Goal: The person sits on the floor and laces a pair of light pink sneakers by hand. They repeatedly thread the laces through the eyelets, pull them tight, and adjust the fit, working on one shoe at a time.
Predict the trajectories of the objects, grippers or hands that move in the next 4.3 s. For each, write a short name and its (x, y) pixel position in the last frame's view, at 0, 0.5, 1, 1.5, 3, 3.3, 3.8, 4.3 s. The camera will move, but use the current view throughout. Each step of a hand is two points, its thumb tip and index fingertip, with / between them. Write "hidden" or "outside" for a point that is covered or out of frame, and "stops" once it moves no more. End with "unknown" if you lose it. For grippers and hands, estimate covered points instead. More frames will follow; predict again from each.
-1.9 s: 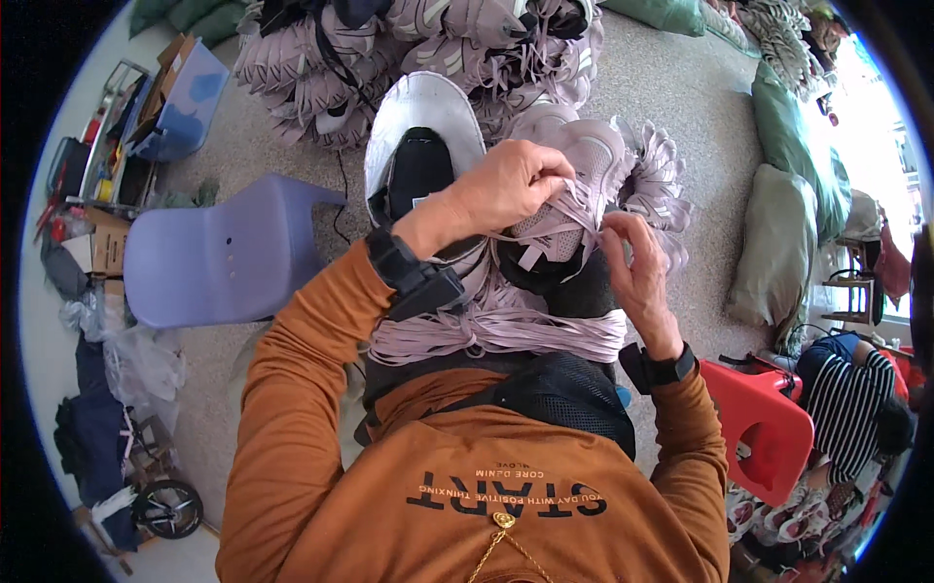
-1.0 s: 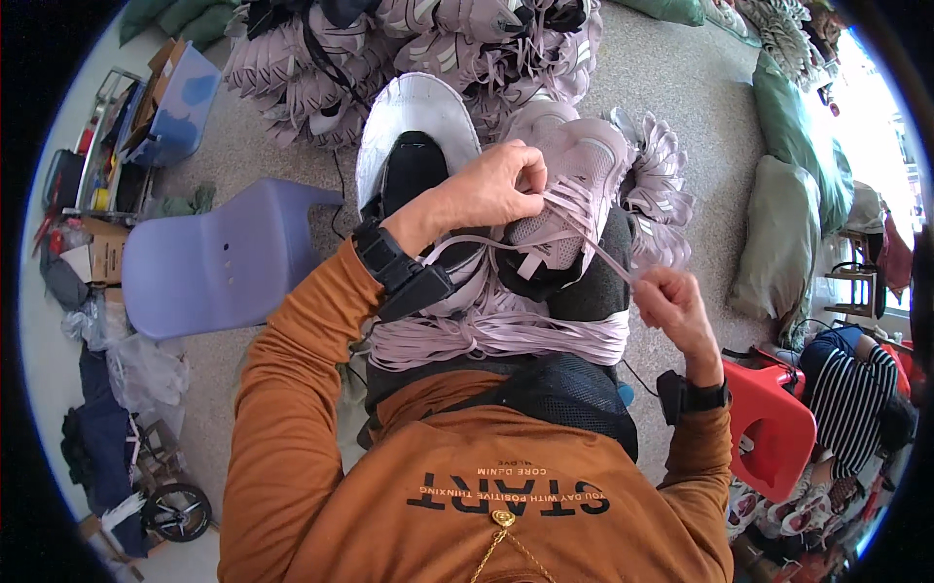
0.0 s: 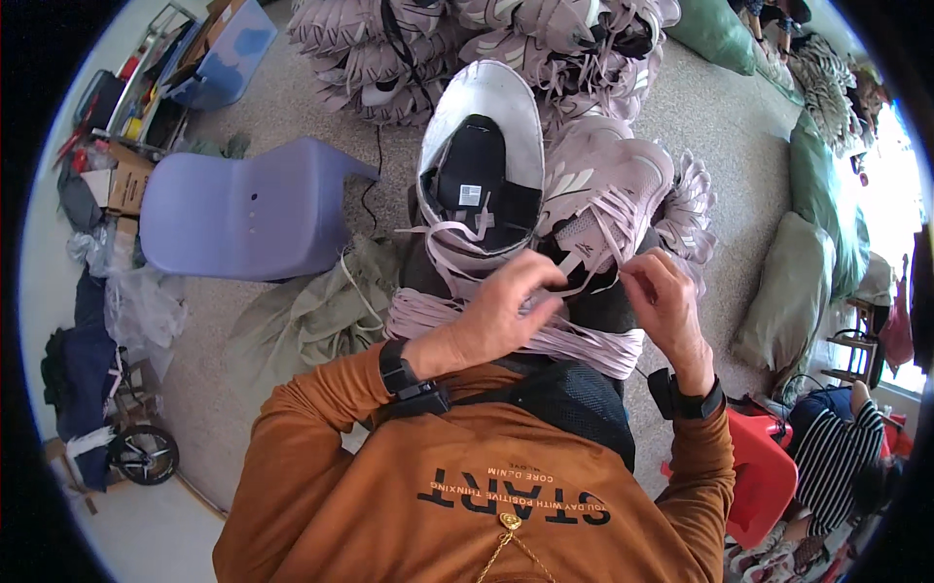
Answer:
flat pink shoelace: (607, 236) (617, 233) (622, 240) (625, 255) (615, 212) (589, 219) (615, 241) (618, 223)
left hand: (557, 305)/(562, 280) (570, 245)/(577, 245) (581, 250)/(589, 253) (600, 210)/(609, 217) (612, 236)/(620, 235) (603, 241)/(614, 236) (589, 226)/(597, 231) (592, 236)/(601, 230)
right hand: (628, 277)/(632, 271) (629, 277)/(632, 277) (648, 288)/(651, 294) (646, 332)/(656, 337) (663, 247)/(662, 259) (622, 224)/(627, 240) (654, 283)/(649, 290) (696, 215)/(692, 221)

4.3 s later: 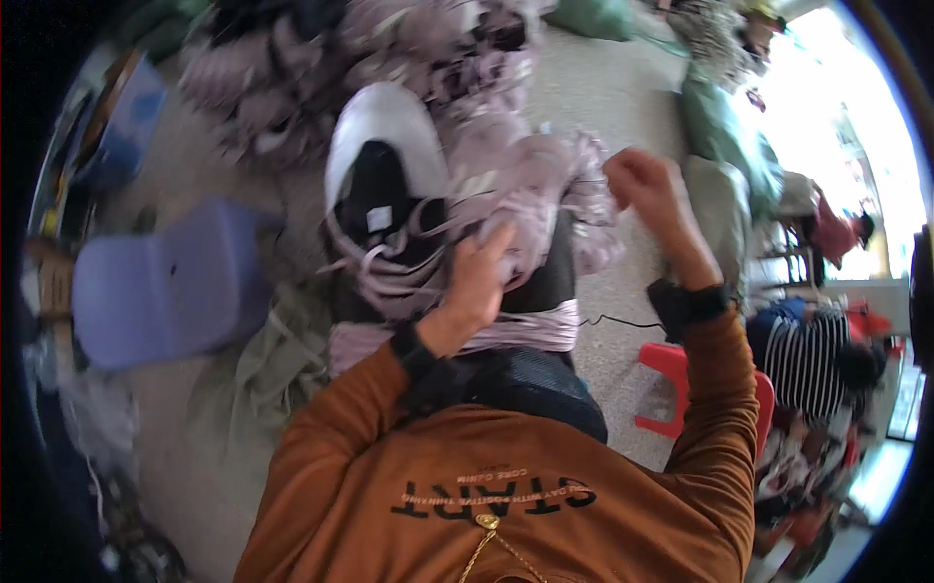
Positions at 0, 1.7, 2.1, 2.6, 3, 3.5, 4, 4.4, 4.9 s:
flat pink shoelace: (522, 208) (502, 199) (533, 214) (532, 216) (530, 221) (555, 229) (576, 228) (569, 236) (524, 203)
left hand: (500, 227)/(508, 219) (515, 218)/(521, 213) (511, 223)/(518, 217) (508, 227)/(514, 218) (512, 292)/(518, 309) (484, 292)/(484, 284) (501, 234)/(510, 231) (504, 239)/(510, 233) (505, 242)/(510, 234)
right hand: (593, 180)/(592, 187) (537, 210)/(544, 211) (601, 259)/(606, 270) (574, 233)/(571, 241) (571, 219)/(557, 251) (639, 241)/(627, 239) (777, 265)/(775, 261) (730, 243)/(723, 233) (540, 229)/(542, 234)

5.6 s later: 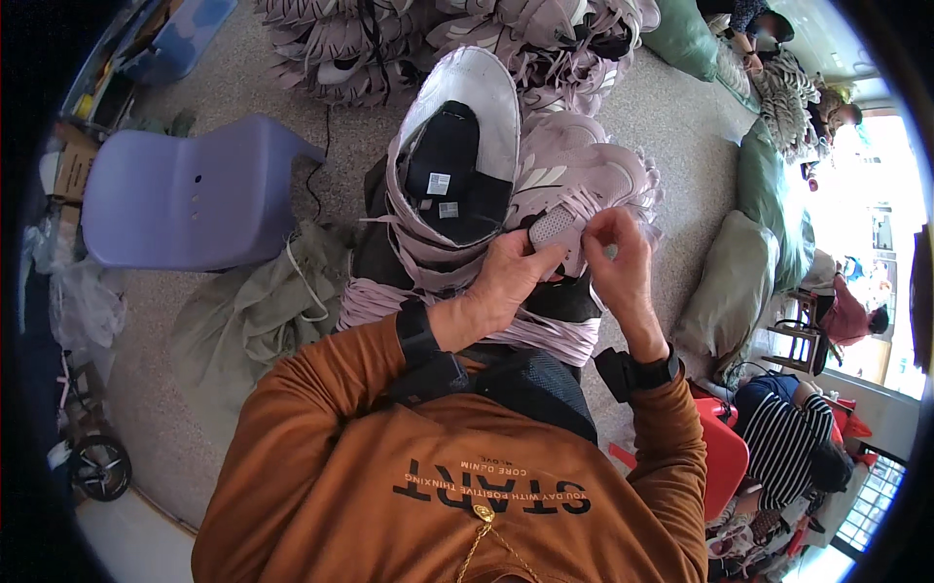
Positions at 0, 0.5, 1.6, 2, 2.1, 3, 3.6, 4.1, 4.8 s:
flat pink shoelace: (582, 208) (580, 207) (564, 185) (552, 189) (548, 191) (568, 222) (585, 216) (565, 220) (575, 218)
left hand: (561, 248)/(566, 245) (559, 250)/(567, 240) (571, 256)/(581, 239) (385, 60)/(397, 36) (370, 72)/(381, 45) (518, 193)/(533, 189) (294, 27)/(306, 21) (438, 132)/(427, 136) (544, 196)/(539, 192)
right hand: (590, 236)/(593, 225) (589, 226)/(592, 219) (569, 103)/(557, 65) (593, 252)/(610, 230) (590, 255)/(606, 239) (591, 290)/(582, 291) (749, 320)/(734, 343) (720, 333)/(714, 325) (600, 273)/(593, 268)

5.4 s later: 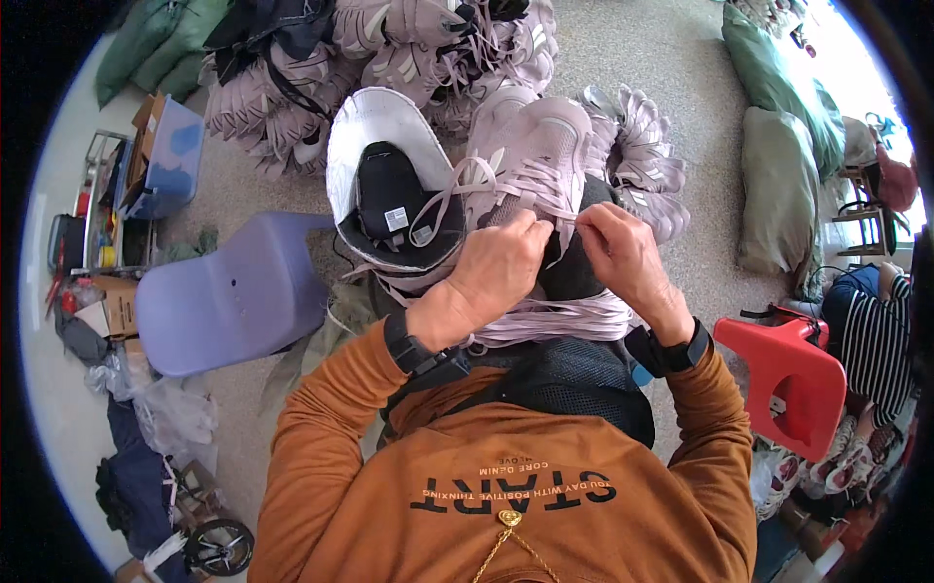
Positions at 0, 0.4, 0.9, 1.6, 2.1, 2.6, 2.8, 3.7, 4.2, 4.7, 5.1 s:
flat pink shoelace: (531, 191) (533, 189) (535, 189) (537, 191) (530, 207) (534, 194) (540, 201) (528, 203) (496, 262) (530, 188) (503, 174)
left hand: (540, 243)/(547, 228) (550, 234)/(554, 219) (555, 232)/(560, 216) (539, 230)/(538, 227) (488, 253)/(484, 236) (526, 231)/(527, 219) (522, 220)/(527, 205) (506, 232)/(505, 227) (349, 374)/(354, 372) (506, 217)/(491, 185) (495, 205)/(495, 183)
right hand: (587, 229)/(588, 225) (582, 226)/(588, 222) (579, 225)/(580, 220) (560, 246)/(580, 218) (584, 211)/(587, 201) (564, 241)/(557, 244) (566, 256)/(558, 260) (557, 247)/(571, 238) (544, 242)/(559, 220) (561, 222)/(552, 209) (520, 210)/(520, 198)

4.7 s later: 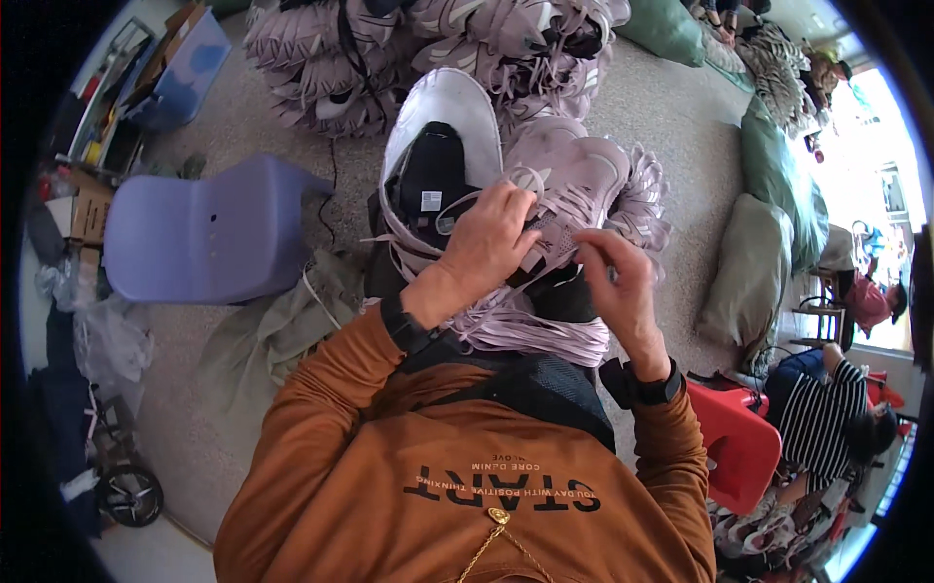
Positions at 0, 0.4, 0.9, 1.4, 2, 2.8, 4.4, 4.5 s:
light pink sneaker upper: (575, 203) (579, 199) (571, 204) (574, 205) (574, 205) (577, 206) (594, 210) (594, 210)
flat pink shoelace: (568, 211) (543, 191) (571, 230) (571, 226) (564, 224) (557, 242) stops
left hand: (534, 230)/(532, 197) (530, 217)/(537, 197) (530, 218)/(521, 210) (537, 179)/(530, 173) (546, 190)/(535, 187) (535, 199)/(536, 185) (540, 215)/(561, 216) (525, 209)/(547, 210)
right hand: (585, 249)/(582, 236) (549, 228)/(552, 217) (621, 293)/(628, 300) (620, 294)/(623, 279) (582, 265)/(591, 259) (597, 323)/(599, 321) (578, 320)/(572, 317) (585, 321)/(578, 319)

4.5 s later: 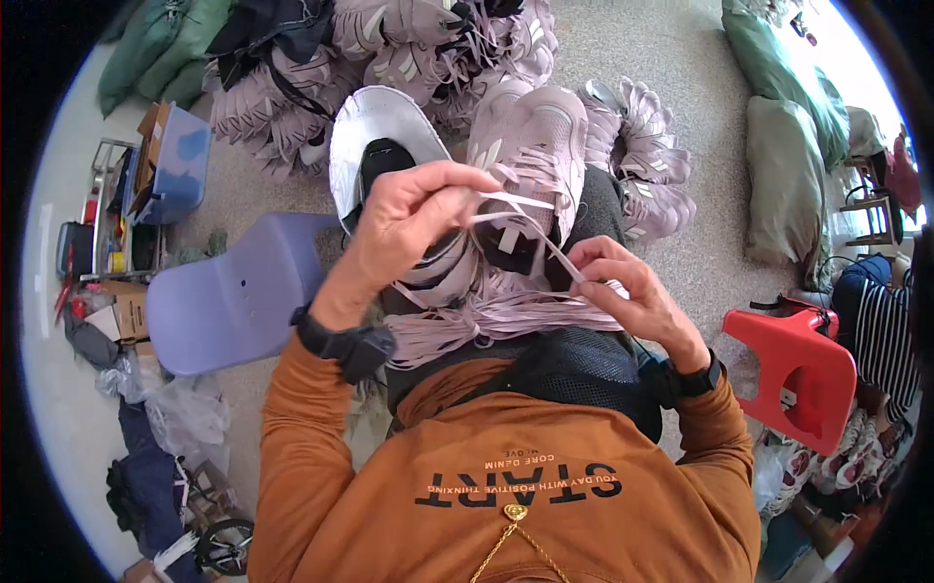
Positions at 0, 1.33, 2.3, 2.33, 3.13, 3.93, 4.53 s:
flat pink shoelace: (527, 217) (546, 193) (533, 197) (536, 196) (537, 192) (539, 198) (526, 202)
left hand: (464, 196)/(489, 188) (484, 190)/(484, 190) (553, 237)/(552, 217) (551, 236)/(551, 217) (556, 225)/(560, 218) (468, 288)/(475, 294) (477, 238)/(490, 245)
right hand: (585, 287)/(579, 287) (671, 218)/(663, 208) (581, 224)/(581, 220) (580, 225)/(580, 221) (572, 228)/(578, 223) (594, 226)/(609, 245) (566, 252)/(581, 242)

